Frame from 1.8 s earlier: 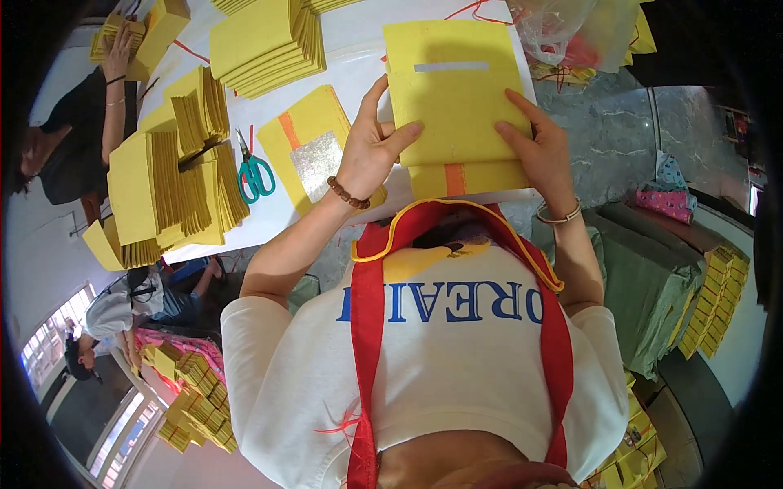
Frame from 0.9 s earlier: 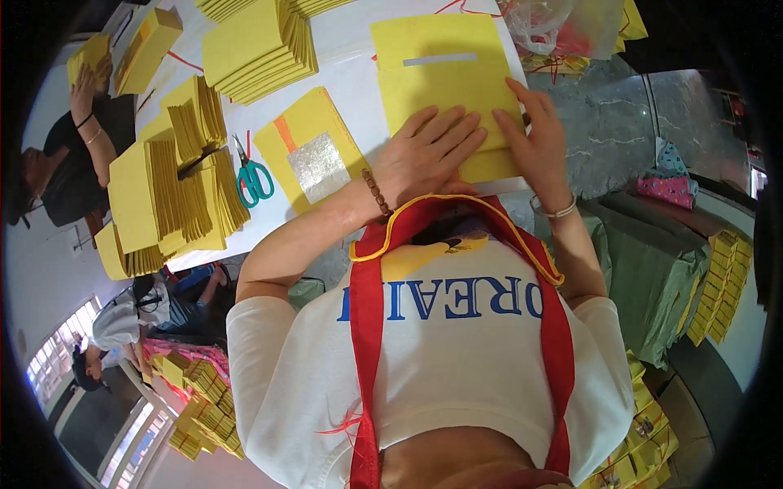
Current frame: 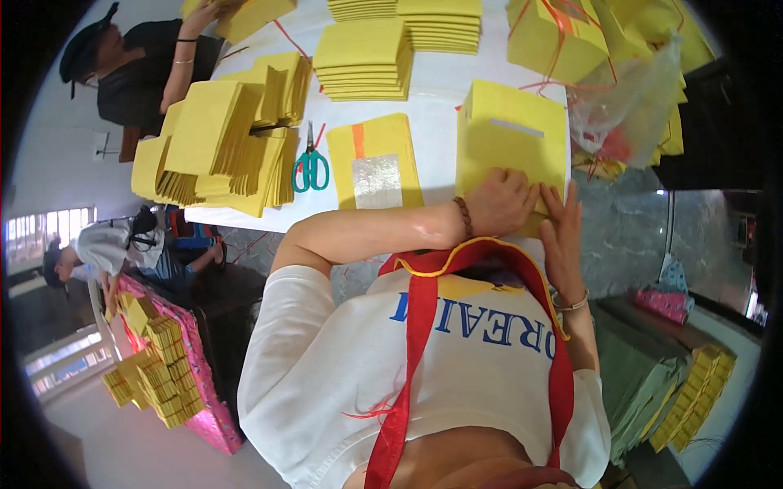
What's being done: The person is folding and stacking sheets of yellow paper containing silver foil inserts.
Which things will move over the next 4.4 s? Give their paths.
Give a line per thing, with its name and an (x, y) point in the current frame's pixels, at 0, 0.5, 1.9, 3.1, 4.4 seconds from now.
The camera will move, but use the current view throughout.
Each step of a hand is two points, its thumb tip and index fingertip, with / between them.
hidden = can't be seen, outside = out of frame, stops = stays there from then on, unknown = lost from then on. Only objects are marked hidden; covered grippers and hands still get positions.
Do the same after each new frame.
folded yellow foil paper: (505, 167) (449, 65) hidden hidden hidden
stack of folded yellow papers: (362, 59) (362, 59) (369, 67) (369, 69) (338, 49)
left hand: (516, 209)/(529, 185) (409, 82)/(428, 60) (347, 54)/(356, 66) (359, 101)/(332, 61) (333, 59)/(309, 41)
right hand: (538, 224)/(557, 185) (585, 152)/(621, 136) (390, 72)/(399, 65) (396, 83)/(397, 46) (394, 73)/(388, 61)

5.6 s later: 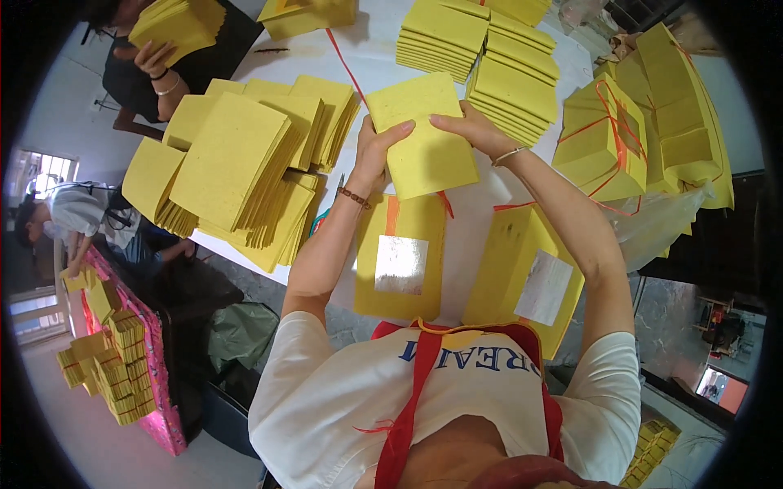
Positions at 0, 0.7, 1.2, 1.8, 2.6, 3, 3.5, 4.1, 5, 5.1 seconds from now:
stack of folded yellow papers: (422, 134) (416, 74) (423, 74) (427, 74) (427, 97) stops
thick stack of yellow sheets with silver foil: (529, 279) (529, 279) (529, 279) (529, 279) (529, 279) (529, 279) (524, 265) (520, 262) (528, 272) (528, 272)
red ribbon: (358, 90) (358, 90) (358, 90) (358, 90) (424, 166) (365, 140) (351, 158) stops
folded yellow foil paper: (542, 286) (542, 286) (542, 286) (542, 286) (542, 286) (542, 286) (533, 275) (535, 277) (559, 327) (558, 325)
left hand: (410, 124)/(401, 108) (398, 67)/(379, 76) (413, 67)/(390, 91) (418, 60)/(397, 97) (425, 170)/(432, 164) (375, 167)/(367, 155) (472, 241)/(480, 230) (467, 235)/(482, 228) (494, 330)/(511, 315) (495, 332)/(511, 316)
right hand: (431, 118)/(436, 104) (591, 164)/(575, 153) (601, 191)/(592, 178) (612, 216)/(605, 204) (599, 272)/(593, 261) (576, 271)/(566, 256) (553, 270)/(535, 259) (561, 271)/(544, 255) (557, 328)/(558, 311) (552, 329)/(552, 313)

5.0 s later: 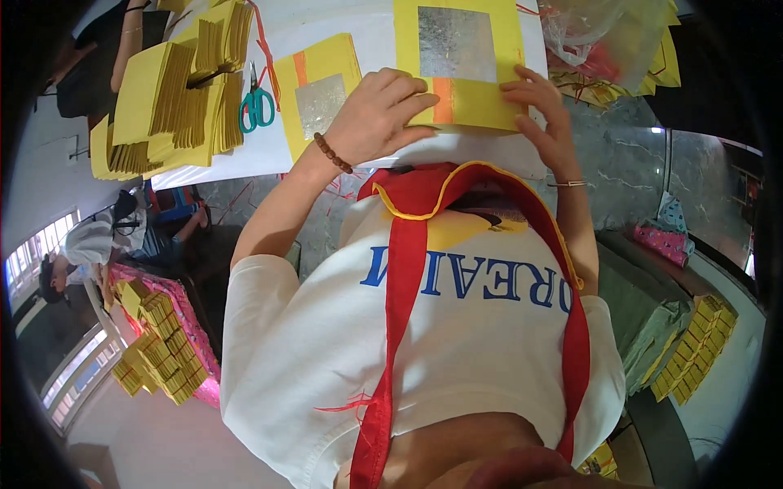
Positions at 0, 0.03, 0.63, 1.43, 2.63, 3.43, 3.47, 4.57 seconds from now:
left hand: (426, 124)/(434, 95) (427, 126)/(434, 97) (422, 99)/(417, 95) (426, 103)/(432, 81) (421, 56)/(418, 61) (406, 43)/(385, 7) (404, 37)/outside (468, 106)/(479, 63)
right hand: (523, 109)/(514, 88) (518, 113)/(509, 93) (513, 119)/(504, 96) (509, 98)/(508, 82) (507, 80)/(508, 56) (505, 72)/(503, 55) (505, 72)/(504, 54) (472, 135)/(475, 93)

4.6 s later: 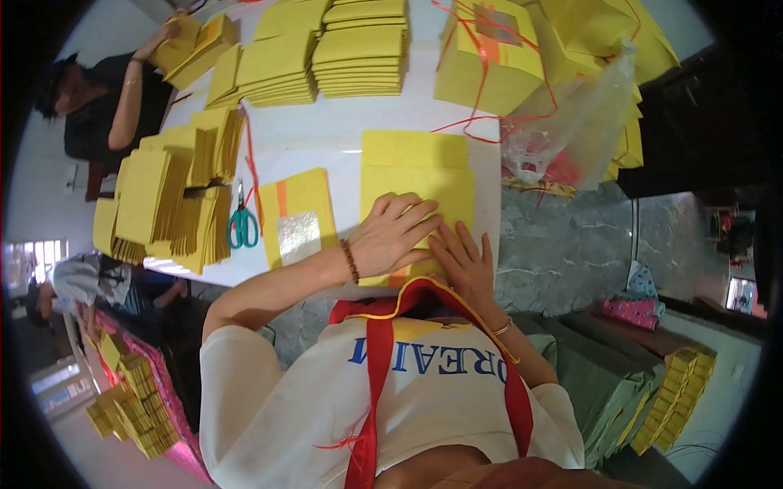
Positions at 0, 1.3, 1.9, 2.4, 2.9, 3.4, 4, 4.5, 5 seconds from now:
folded yellow foil paper: (417, 205) (330, 123) (335, 133) (326, 145) stops
folded yellow foil paper: hidden (418, 205) (418, 205) (418, 205) (416, 205) (415, 202) (416, 199) (417, 224) (419, 207)
left hand: (421, 256)/(434, 217) (328, 131)/(338, 108) (353, 150)/(342, 125) (390, 256)/(398, 221) (393, 271)/(397, 255) (386, 252)/(385, 249) (387, 250)/(386, 247) (358, 253)/(393, 238) (379, 217)/(374, 220)
right hand: (424, 278)/(430, 242) (484, 227)/(481, 209) (484, 229)/(482, 215) (458, 239)/(457, 224) (475, 221)/(457, 221) (483, 219)/(457, 219) (454, 236)/(456, 212) (458, 243)/(459, 224) (453, 230)/(453, 210)

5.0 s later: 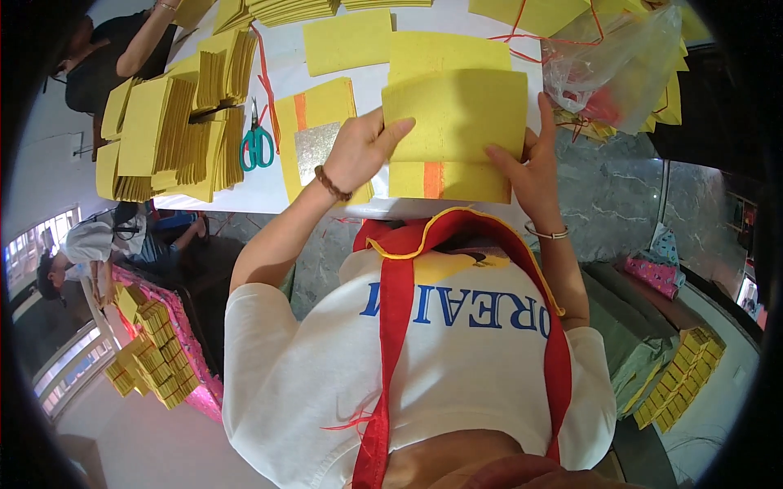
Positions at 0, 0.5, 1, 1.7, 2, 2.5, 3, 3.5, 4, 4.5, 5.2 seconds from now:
folded yellow foil paper: (455, 116) (453, 99) (452, 99) (449, 101) (453, 98) (461, 97) (356, 42) (354, 45) (347, 39) (343, 46) (343, 46)
left hand: (409, 124)/(403, 130) (411, 111)/(401, 95) (406, 132)/(394, 100) (466, 174)/(473, 115) (465, 171)/(474, 114) (443, 137)/(469, 101) (351, 56)/(366, 28) (352, 65)/(366, 38) (351, 62)/(363, 33) (417, 190)/(434, 150) (417, 151)/(414, 149)
right hand: (495, 142)/(494, 121) (494, 132)/(499, 107) (494, 130)/(500, 107) (499, 146)/(507, 120) (475, 189)/(475, 154) (575, 152)/(557, 127) (553, 152)/(539, 138) (550, 151)/(536, 137) (491, 165)/(485, 147) (495, 152)/(487, 143) (533, 137)/(494, 134)

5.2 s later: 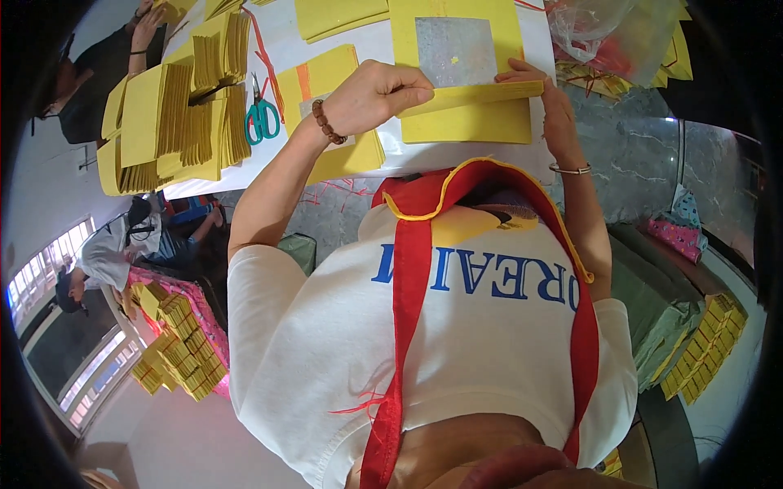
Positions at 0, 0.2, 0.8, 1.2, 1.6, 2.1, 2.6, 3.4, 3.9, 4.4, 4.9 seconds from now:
folded yellow foil paper: (456, 54) (455, 53) (456, 52) (456, 53) (461, 51) (462, 96) (458, 66) (460, 70) (456, 70) (457, 68) outside
left hand: (426, 96)/(423, 96) (423, 94)/(422, 99) (423, 93)/(421, 101) (421, 94)/(420, 101) (411, 97)/(429, 51) (400, 125)/(426, 106) (412, 89)/(404, 57) (438, 70)/(425, 14) (474, 137)/(490, 76) (469, 117)/(487, 69) (316, 7)/outside
right hand: (546, 76)/(505, 78) (550, 76)/(510, 66) (514, 105)/(508, 68) (523, 118)/(513, 67) (516, 88)/(508, 68) (518, 144)/(519, 121) (506, 84)/(511, 54) (504, 82)/(509, 56) (505, 109)/(515, 76) (516, 128)/(500, 100) (551, 98)/(532, 81)

